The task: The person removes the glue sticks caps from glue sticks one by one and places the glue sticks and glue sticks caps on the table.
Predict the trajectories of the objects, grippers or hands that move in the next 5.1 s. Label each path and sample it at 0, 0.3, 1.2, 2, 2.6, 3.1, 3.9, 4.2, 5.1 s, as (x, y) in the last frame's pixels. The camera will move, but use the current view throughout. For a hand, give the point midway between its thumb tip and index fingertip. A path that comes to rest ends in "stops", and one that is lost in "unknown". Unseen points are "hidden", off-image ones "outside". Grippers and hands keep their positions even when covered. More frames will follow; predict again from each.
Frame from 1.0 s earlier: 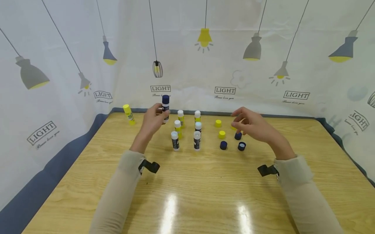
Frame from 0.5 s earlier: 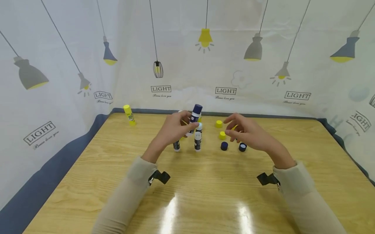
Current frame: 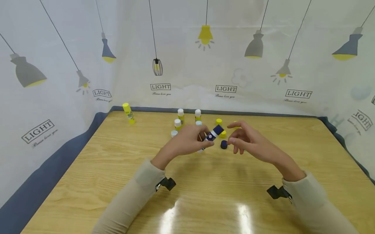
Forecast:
navy and white glue stick: (209, 138) (215, 145) (221, 155) (222, 158) (221, 160) (220, 157) (222, 156) (222, 154) (220, 157)
navy glue stick cap: (218, 130) (224, 138) (232, 150) (232, 151) (232, 151) (232, 146) (233, 144) (233, 143) (238, 137)
left hand: (211, 141) (216, 147) (222, 157) (223, 160) (224, 161) (224, 158) (224, 157) (225, 155) (222, 158)
right hand: (227, 133) (227, 136) (230, 149) (230, 148) (228, 149) (228, 147) (228, 143) (229, 142) (233, 139)

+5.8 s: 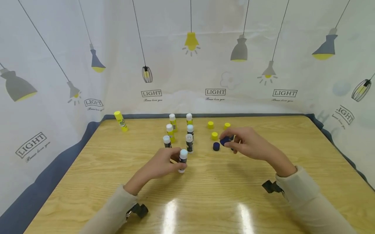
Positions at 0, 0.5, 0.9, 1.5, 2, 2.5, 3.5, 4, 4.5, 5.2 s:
navy and white glue stick: (183, 161) (167, 158) stops
navy glue stick cap: (225, 140) (224, 142) (222, 146) (220, 154) (219, 159) stops
left hand: (187, 161) (172, 159) (169, 158) (170, 158) (170, 159) (169, 160) (136, 132) (121, 126) (125, 120) (126, 122)
right hand: (221, 142) (219, 143) (220, 145) (218, 152) (217, 157) (216, 159) (220, 154) stops

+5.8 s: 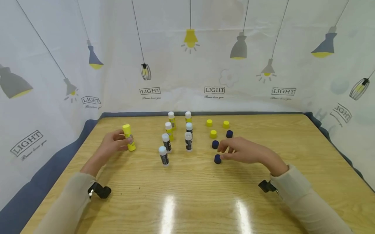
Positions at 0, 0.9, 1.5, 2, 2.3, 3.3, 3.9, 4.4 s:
yellow glue stick: (129, 140) (163, 177) (200, 171) (210, 158) (210, 156) (209, 157) (211, 157) (211, 154)
yellow glue stick cap: (127, 129) (170, 163) (209, 160) (220, 154) (221, 153) (219, 151) (221, 146) (220, 143)
left hand: (135, 135) (170, 173) (204, 167) (213, 156) (214, 156) (213, 157) (212, 159) (213, 156)
right hand: (218, 153) (215, 154) (209, 153) (216, 151) (216, 149) (219, 147) stops

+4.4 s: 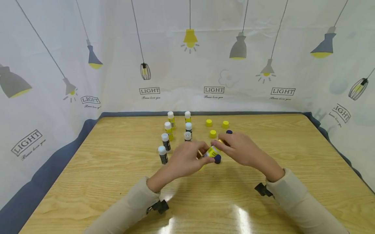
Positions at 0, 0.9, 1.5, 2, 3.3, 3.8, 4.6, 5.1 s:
yellow glue stick: (210, 154) (210, 157) (209, 159) (199, 158) (186, 154) stops
left hand: (212, 156) (212, 158) (211, 159) (201, 157) (190, 151) (191, 150) (189, 142) (180, 125)

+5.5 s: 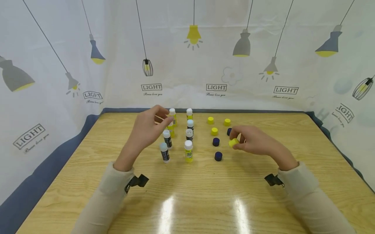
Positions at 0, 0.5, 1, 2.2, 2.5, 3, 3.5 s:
yellow glue stick cap: (233, 143) (238, 145) (240, 151) (238, 155) stops
left hand: (173, 117) (165, 114) (160, 114) (160, 115) (161, 115) stops
right hand: (230, 143) (235, 145) (237, 151) (232, 141) (231, 140) (234, 143) (232, 143)

